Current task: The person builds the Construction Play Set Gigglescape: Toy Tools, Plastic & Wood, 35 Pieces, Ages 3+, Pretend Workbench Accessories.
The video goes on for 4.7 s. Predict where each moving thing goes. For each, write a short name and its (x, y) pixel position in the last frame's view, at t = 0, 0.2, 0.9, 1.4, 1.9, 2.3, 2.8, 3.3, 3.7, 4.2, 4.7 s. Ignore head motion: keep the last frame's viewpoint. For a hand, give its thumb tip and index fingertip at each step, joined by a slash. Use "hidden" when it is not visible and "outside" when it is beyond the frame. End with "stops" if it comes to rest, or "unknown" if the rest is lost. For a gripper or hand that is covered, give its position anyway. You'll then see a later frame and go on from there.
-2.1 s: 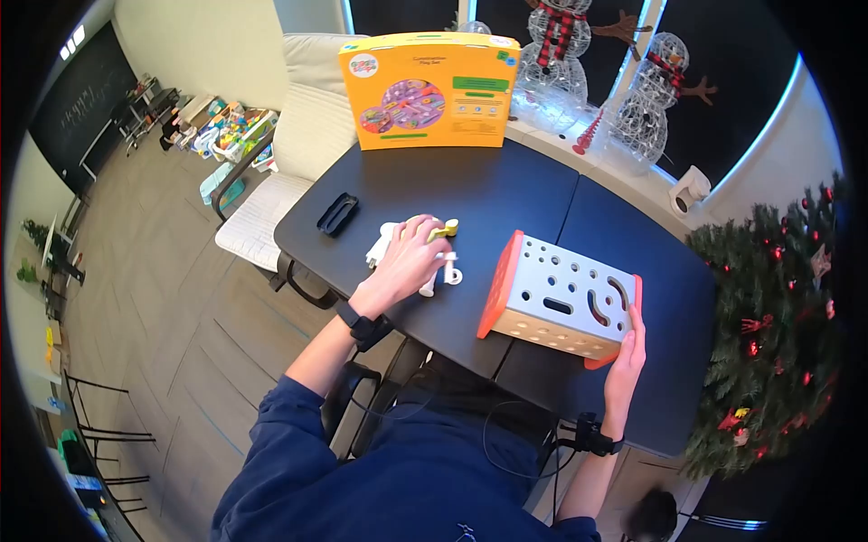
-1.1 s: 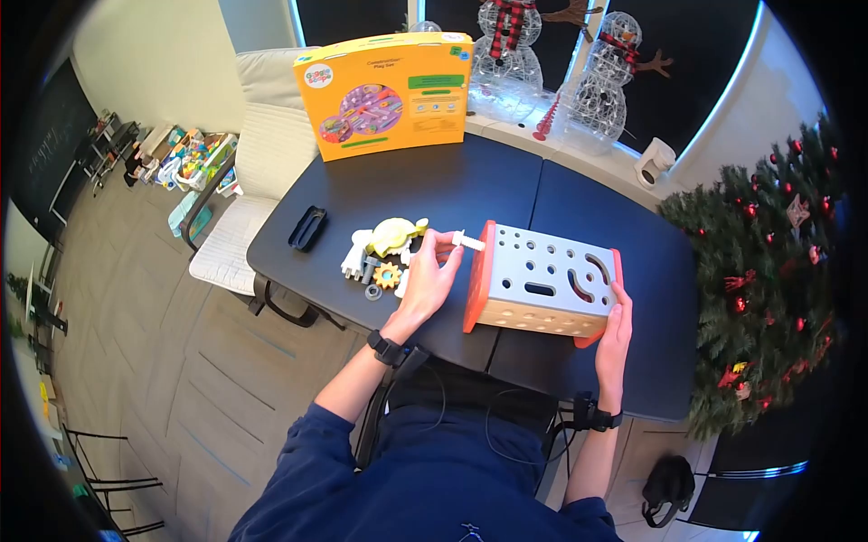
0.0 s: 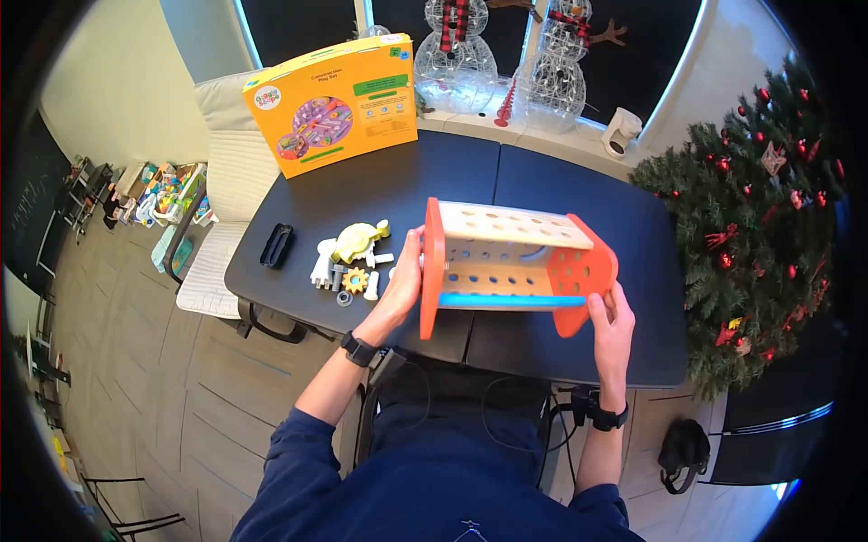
wooden toy toolbox with orange ends: (513, 264) (510, 273) (502, 278) (503, 275) (502, 269) (499, 272) (504, 270) (503, 270) (505, 276) stops
white threaded toy bolt: (441, 274) (443, 286) (439, 298) (440, 296) (440, 296) (440, 296) (440, 296) (443, 295) hidden hidden hidden
white toy nut: (399, 274) (399, 274) (399, 274) (399, 274) (412, 274) (441, 265) (468, 289) (457, 293) (451, 299) stops
left hand: (413, 232)/(432, 229) (426, 259)/(439, 266) (421, 273)/(425, 280) (397, 282)/(396, 272) (413, 279)/(405, 271) (443, 279)/(439, 258) (431, 278)/(430, 259) (449, 258)/(430, 230) (445, 283)/(429, 242) (445, 287)/(429, 245) (444, 290)/(431, 250)
right hand: (595, 292)/(596, 272) (585, 296)/(605, 256) (577, 284)/(588, 248) (577, 285)/(591, 247) (574, 268)/(584, 237) (527, 276)/(532, 246) (467, 294)/(475, 287) (454, 299)/(464, 291) (450, 304)/(459, 293) stops

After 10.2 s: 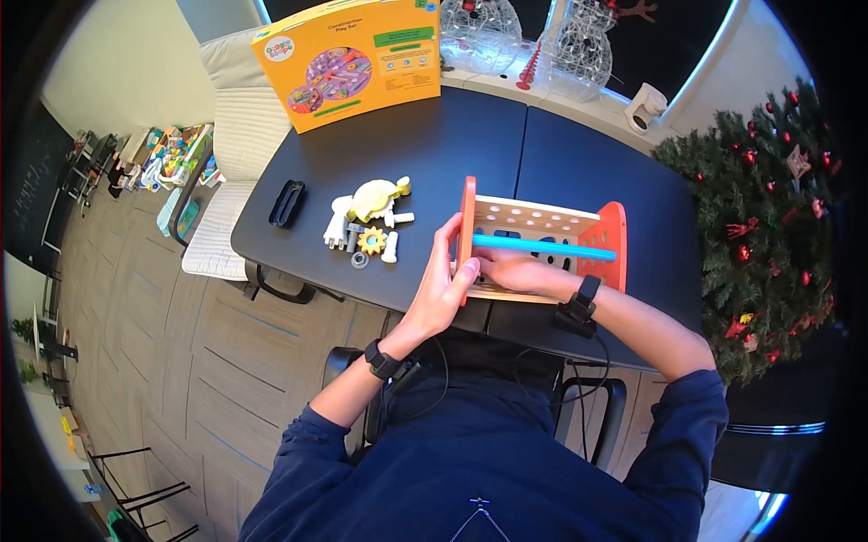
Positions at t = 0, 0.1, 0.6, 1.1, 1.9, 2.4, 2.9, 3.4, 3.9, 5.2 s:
wooden toy toolbox with orange ends: (541, 251) (540, 250) (541, 250) (542, 249) (541, 250) (541, 250) (543, 252) (544, 256) (558, 234) (531, 221)
white threaded toy bolt: hidden hidden hidden hidden hidden hidden hidden (479, 274) (489, 218) (455, 178)
left hand: (475, 262)/(459, 214) (474, 261)/(458, 214) (475, 261)/(459, 214) (475, 261)/(459, 214) (475, 261)/(460, 213) (475, 262)/(460, 214) (474, 267)/(460, 217) (476, 269)/(464, 222) (474, 245)/(461, 193) (407, 256)/(421, 238)
right hand: (467, 261)/(471, 267) (465, 262)/(468, 268) (466, 266)/(461, 265) (464, 267)/(462, 265) (464, 267)/(463, 270) (462, 267)/(459, 272) (463, 270)/(465, 269) (647, 261)/(639, 248) (661, 239)/(634, 221) (596, 284)/(617, 249)

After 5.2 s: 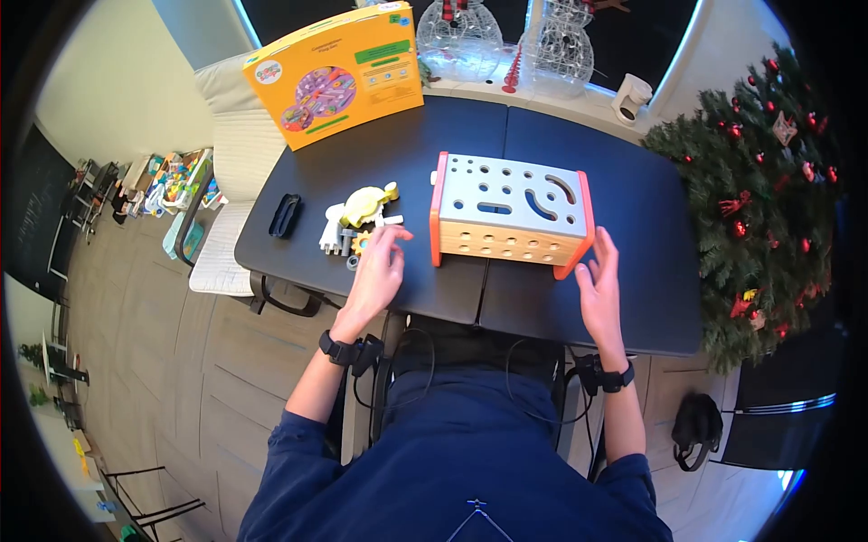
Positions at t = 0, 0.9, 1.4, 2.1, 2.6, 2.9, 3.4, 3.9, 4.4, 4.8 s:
orange toy gear: (361, 244) (361, 244) (372, 236) (390, 231) (409, 257) (446, 280) (464, 278) (485, 273) (492, 271) (488, 265)
white split-tip toy peg: (381, 245) (381, 245) (392, 245) (403, 257) (412, 267) (451, 290) (472, 296) (487, 292) (489, 274) (492, 258)
left hand: (396, 254)/(407, 236) (401, 268)/(382, 247) (404, 265)/(385, 249) (406, 262)/(399, 241) (420, 281)/(405, 268) (453, 302)/(439, 278) (451, 278)/(457, 269) (468, 273)/(476, 265) (473, 268)/(482, 257) (473, 270)/(484, 256)
right hand: (581, 266)/(599, 230) (532, 309)/(527, 297) (528, 312)/(523, 303) (528, 312)/(522, 303) (490, 319)/(484, 307) (446, 328)/(447, 292) (471, 318)/(466, 297) (486, 305)/(481, 282) (487, 290)/(499, 258) (488, 277)/(491, 261)

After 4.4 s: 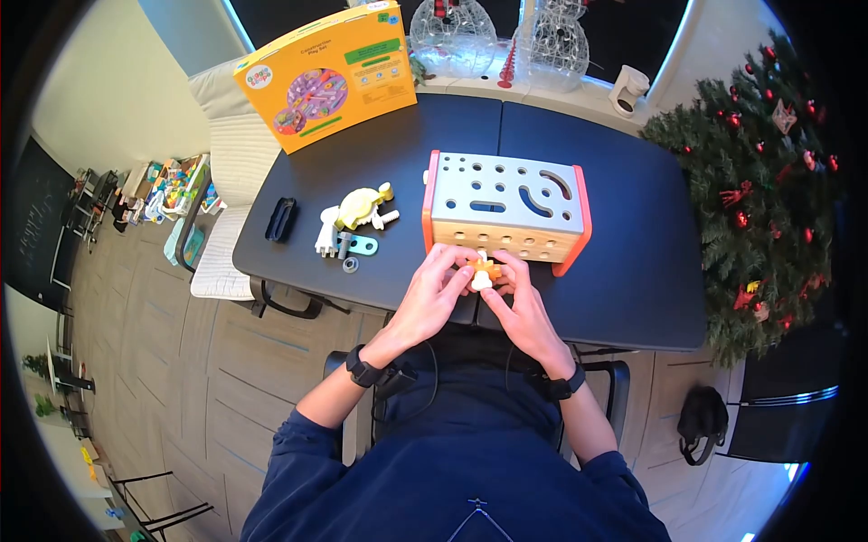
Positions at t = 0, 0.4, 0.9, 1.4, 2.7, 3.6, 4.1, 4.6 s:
orange toy gear: (486, 271) (482, 265) (479, 260) (482, 256) (486, 244) stops
white split-tip toy peg: (481, 275) (485, 258) (481, 257) (484, 257) (483, 250) stops
left hand: (468, 267)/(476, 256) (468, 270)/(478, 255) (468, 273)/(471, 237) (480, 270)/(476, 205) (485, 255)/(470, 205) (480, 255)/(473, 208) (448, 200)/(446, 179) (348, 236)/(344, 223)
right hand: (483, 290)/(494, 257) (484, 276)/(487, 260) (482, 272)/(480, 251) (486, 266)/(480, 249) (490, 264)/(492, 232) (493, 273)/(501, 240) (485, 284)/(491, 274) (470, 298)/(464, 291)

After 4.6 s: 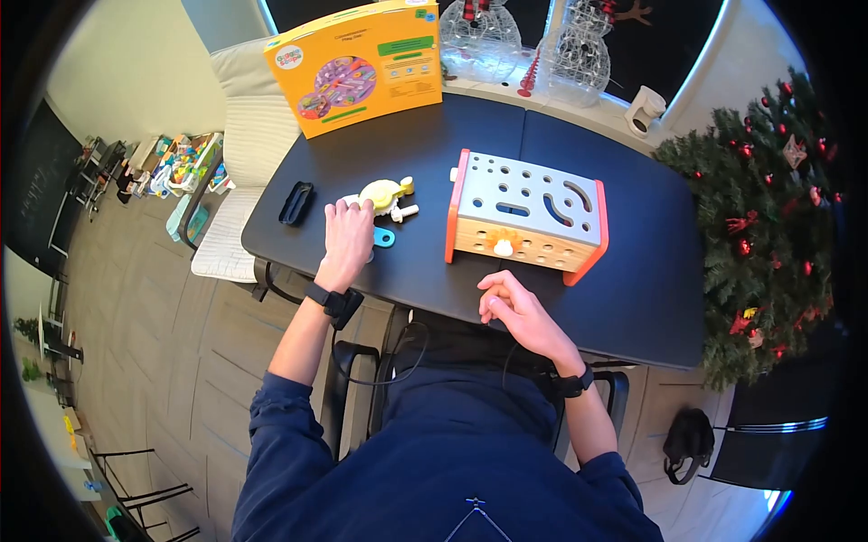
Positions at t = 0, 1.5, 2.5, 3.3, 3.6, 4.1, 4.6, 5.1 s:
wooden toy toolbox with orange ends: (528, 214) (528, 214) (528, 213) (515, 213) (501, 243) (511, 252) stops
white threaded toy bolt: (454, 173) (454, 173) (454, 173) (491, 118) (485, 175) (496, 194) (493, 216) (488, 217)
white toy nut: hidden hidden hidden hidden (482, 169) (488, 190) (494, 210) (489, 211)
orange toy gear: (503, 241) (503, 241) (503, 241) (537, 201) (558, 208) (564, 238) hidden hidden
white split-tip toy peg: (503, 248) (503, 248) (503, 248) (545, 204) (568, 207) (561, 238) (540, 254) (532, 253)
gray toy bolt: hidden (537, 281) (552, 255) (568, 244) (570, 267) (547, 282) (532, 290) (529, 290)
left hand: (365, 226)/(363, 213) (517, 292)/(533, 274) (497, 316)/(507, 298) (473, 268)/(480, 253) (479, 266)/(481, 237) (472, 264)/(480, 231) (476, 260)/(470, 241) (375, 261)/(367, 249)
right hand: (488, 298)/(482, 290) (536, 293)/(538, 270) (558, 261)/(573, 229) (567, 250)/(573, 241) (577, 263)/(542, 264) (568, 275)/(554, 271) (547, 289)/(543, 275) (546, 288)/(538, 277)

